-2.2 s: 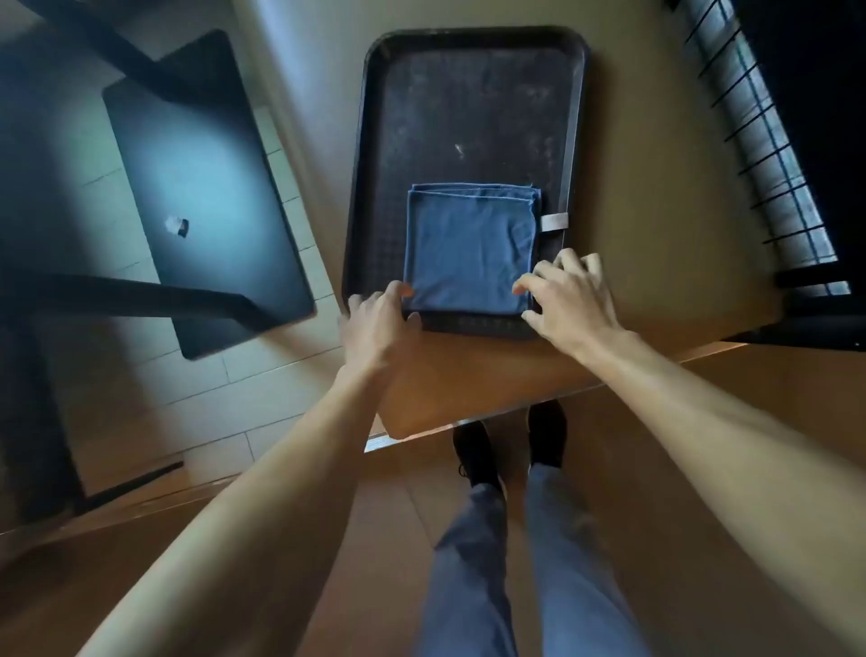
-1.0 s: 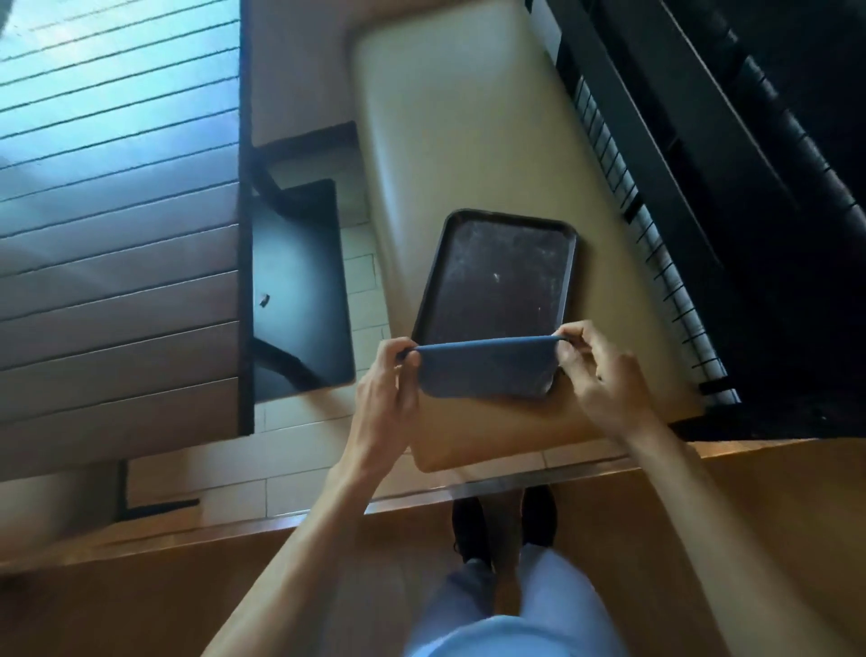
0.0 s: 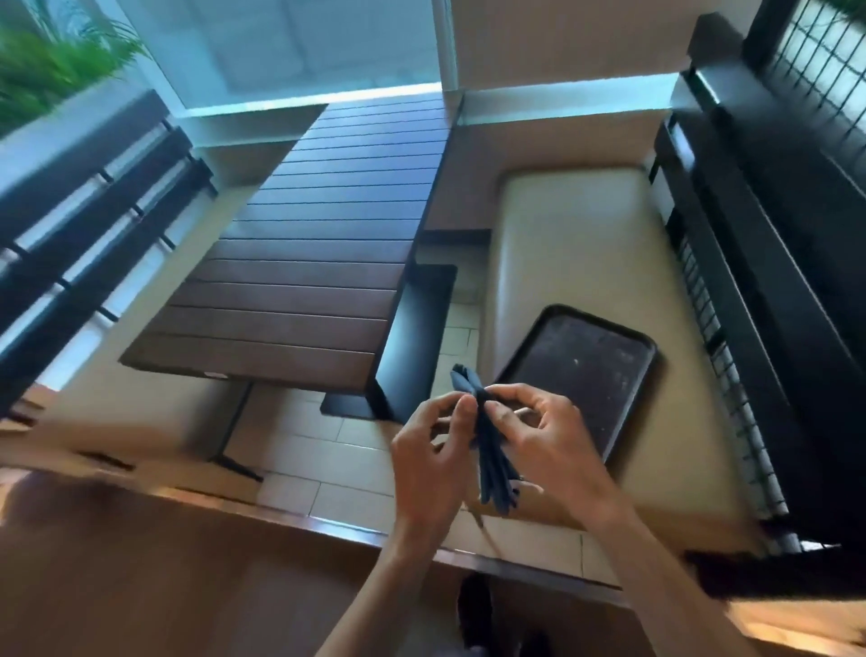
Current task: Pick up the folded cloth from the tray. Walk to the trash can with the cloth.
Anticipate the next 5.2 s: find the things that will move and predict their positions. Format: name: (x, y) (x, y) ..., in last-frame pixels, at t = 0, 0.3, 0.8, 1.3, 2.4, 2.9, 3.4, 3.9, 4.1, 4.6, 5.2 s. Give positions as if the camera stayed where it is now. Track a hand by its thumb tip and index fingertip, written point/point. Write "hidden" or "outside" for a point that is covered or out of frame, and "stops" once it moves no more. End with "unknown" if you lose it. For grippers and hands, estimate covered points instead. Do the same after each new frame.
blue cloth: (489, 440) (426, 476) (230, 498) outside outside outside outside outside outside outside outside
left hand: (466, 401)/(473, 397) (389, 456)/(407, 431) (195, 488)/(178, 449) outside outside outside outside outside outside outside outside
right hand: (487, 405)/(479, 390) (408, 458)/(413, 421) (239, 469)/(220, 465) (22, 523)/outside outside outside outside outside outside outside outside

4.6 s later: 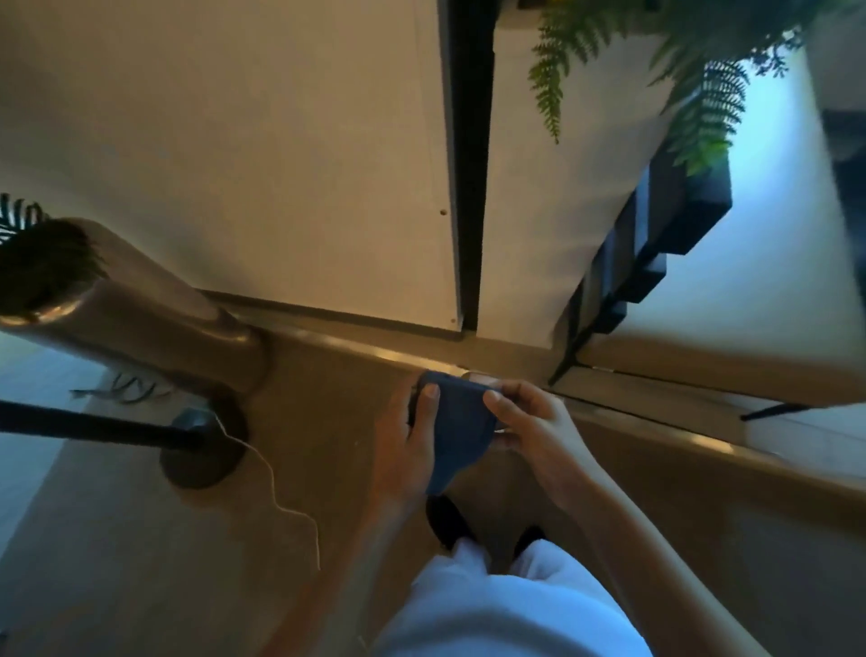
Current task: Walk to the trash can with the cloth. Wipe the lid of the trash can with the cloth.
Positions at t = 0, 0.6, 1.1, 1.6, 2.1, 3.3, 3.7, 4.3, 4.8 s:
blue cloth: (459, 423) (509, 548) (462, 529) (457, 490) (471, 463) (455, 392) (462, 398) (465, 398) (471, 383)
left hand: (430, 385)/(441, 382) (490, 505)/(497, 493) (444, 487)/(456, 481) (446, 453)/(454, 450) (462, 438)/(468, 436) (454, 390)/(449, 381) (468, 411)/(464, 398) (468, 411)/(467, 398) (474, 387)/(477, 377)
right hand: (492, 394)/(480, 392) (544, 516)/(532, 509) (498, 506)/(489, 500) (487, 471)/(480, 470) (491, 450)/(486, 449) (506, 389)/(505, 381) stops

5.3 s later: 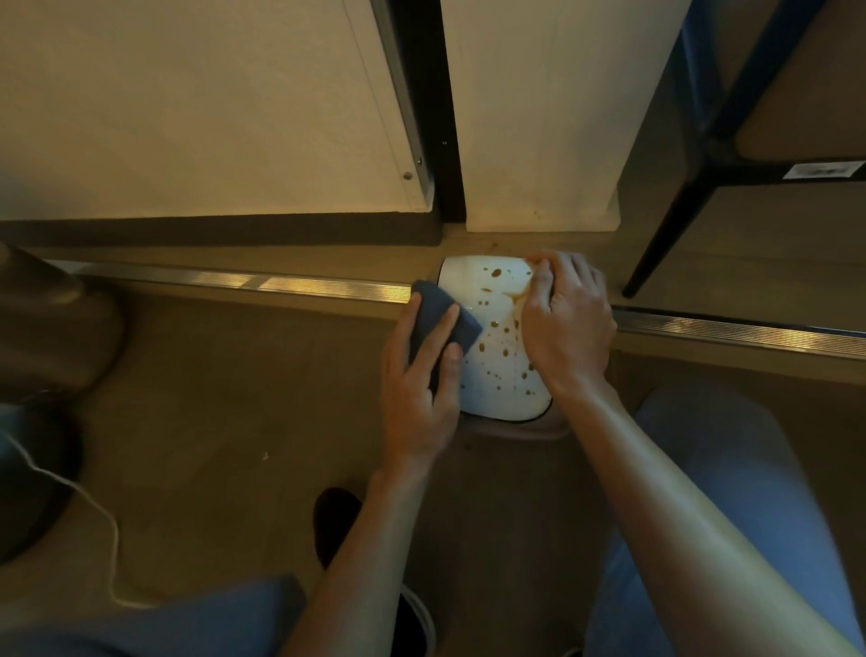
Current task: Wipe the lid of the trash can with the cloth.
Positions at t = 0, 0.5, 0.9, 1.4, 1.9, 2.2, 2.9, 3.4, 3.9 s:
blue cloth: (444, 325) (467, 253) (435, 305) (441, 315) (446, 296) (449, 260) (451, 293) (448, 308) (442, 313)
left hand: (454, 347)/(450, 310) (459, 239)/(469, 248) (442, 314)/(436, 275) (449, 329)/(446, 297) (457, 312)/(457, 279) (440, 251)/(453, 256) (466, 312)/(467, 286) (467, 329)/(463, 302) (460, 334)/(451, 304)

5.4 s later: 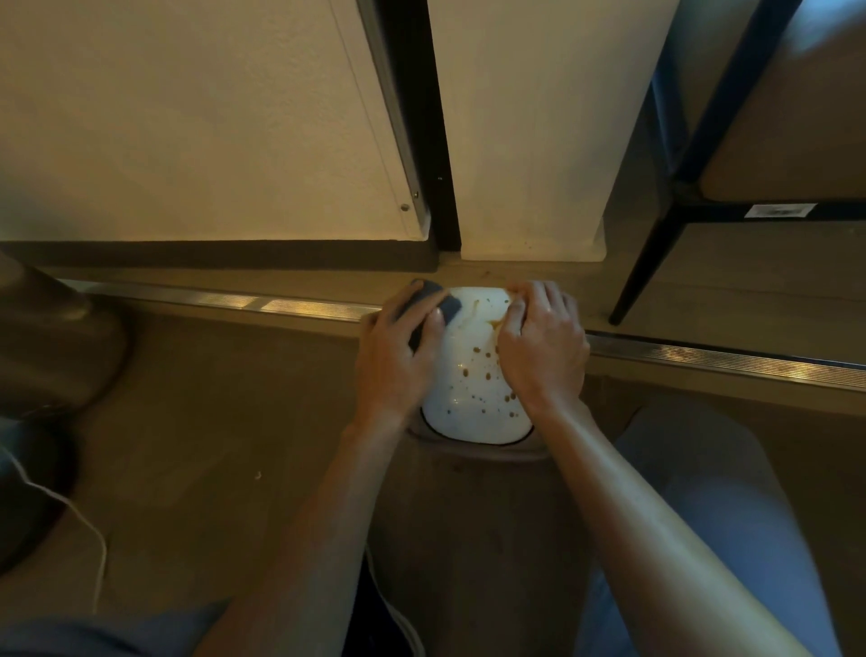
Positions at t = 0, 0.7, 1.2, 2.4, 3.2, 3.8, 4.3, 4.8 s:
blue cloth: (430, 309) (456, 302) (460, 306) (439, 333) (433, 353) (444, 333) (451, 305) (439, 305)
left hand: (433, 311)/(439, 291) (474, 300)/(473, 286) (478, 316)/(480, 296) (461, 269)/(470, 293) (453, 273)/(462, 296) (467, 274)/(471, 288) (468, 291)/(473, 279) (455, 299)/(455, 281)

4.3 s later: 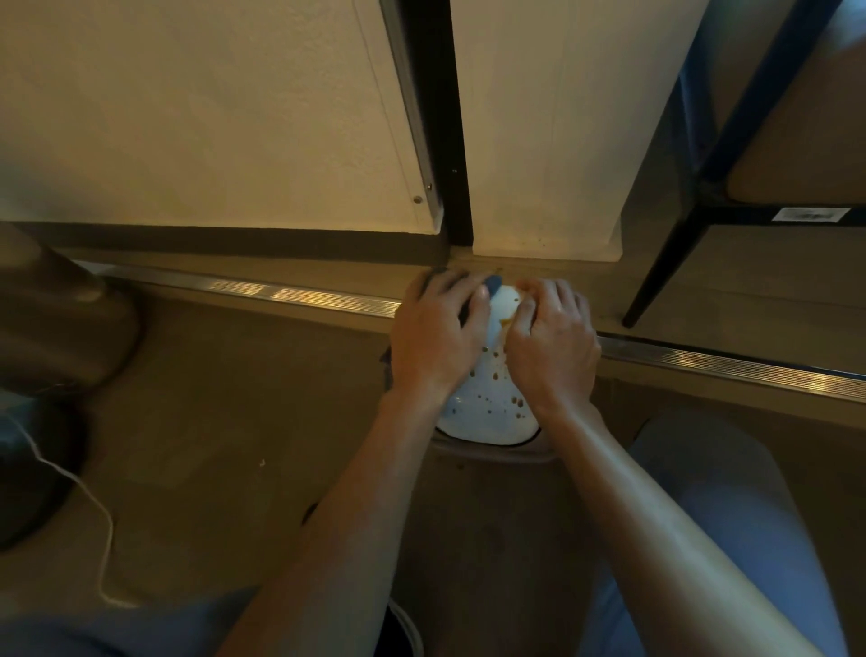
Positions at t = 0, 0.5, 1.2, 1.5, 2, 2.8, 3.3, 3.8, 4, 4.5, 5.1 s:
blue cloth: (460, 301) (448, 300) (433, 327) (442, 366) (437, 360) (447, 328) (457, 330) (459, 337) (441, 355) (442, 364) (453, 373)
left hand: (478, 287)/(484, 276) (465, 295)/(465, 276) (446, 348)/(445, 307) (449, 281)/(457, 272) (449, 270)/(461, 282) (457, 352)/(462, 315) (466, 353)/(471, 313) (473, 291)/(483, 272) (447, 277)/(458, 278) (448, 276)/(456, 278) (468, 277)/(471, 284)

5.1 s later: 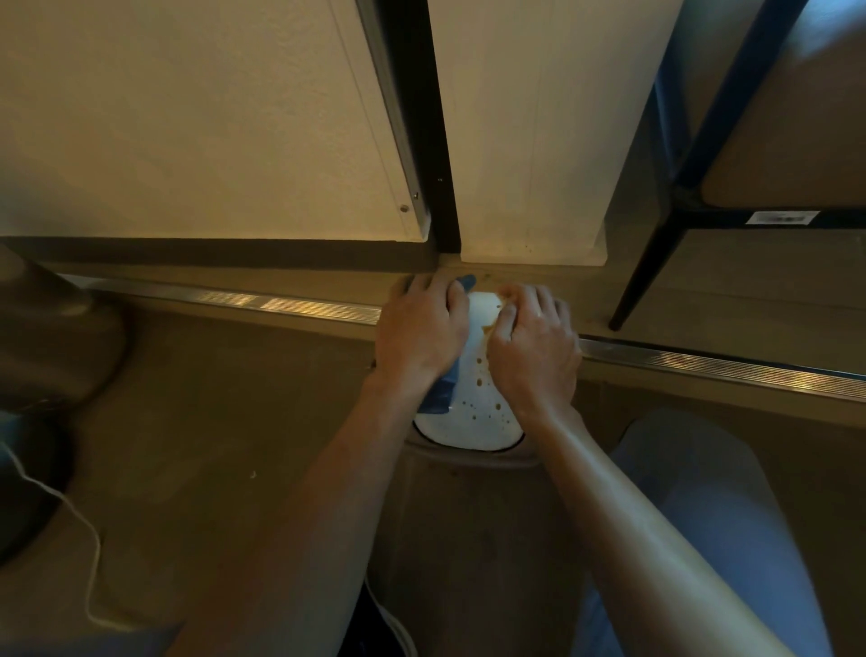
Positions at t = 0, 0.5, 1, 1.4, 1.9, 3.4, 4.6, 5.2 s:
blue cloth: (441, 379) (443, 376) (441, 374) (431, 371) (429, 367) (449, 381) (435, 416) (422, 342)
left hand: (453, 284)/(457, 291) (451, 280)/(456, 297) (445, 274)/(451, 294) (427, 294)/(432, 284) (425, 333)/(418, 300) (454, 408)/(459, 380) (437, 438)/(442, 414) (431, 351)/(431, 317)

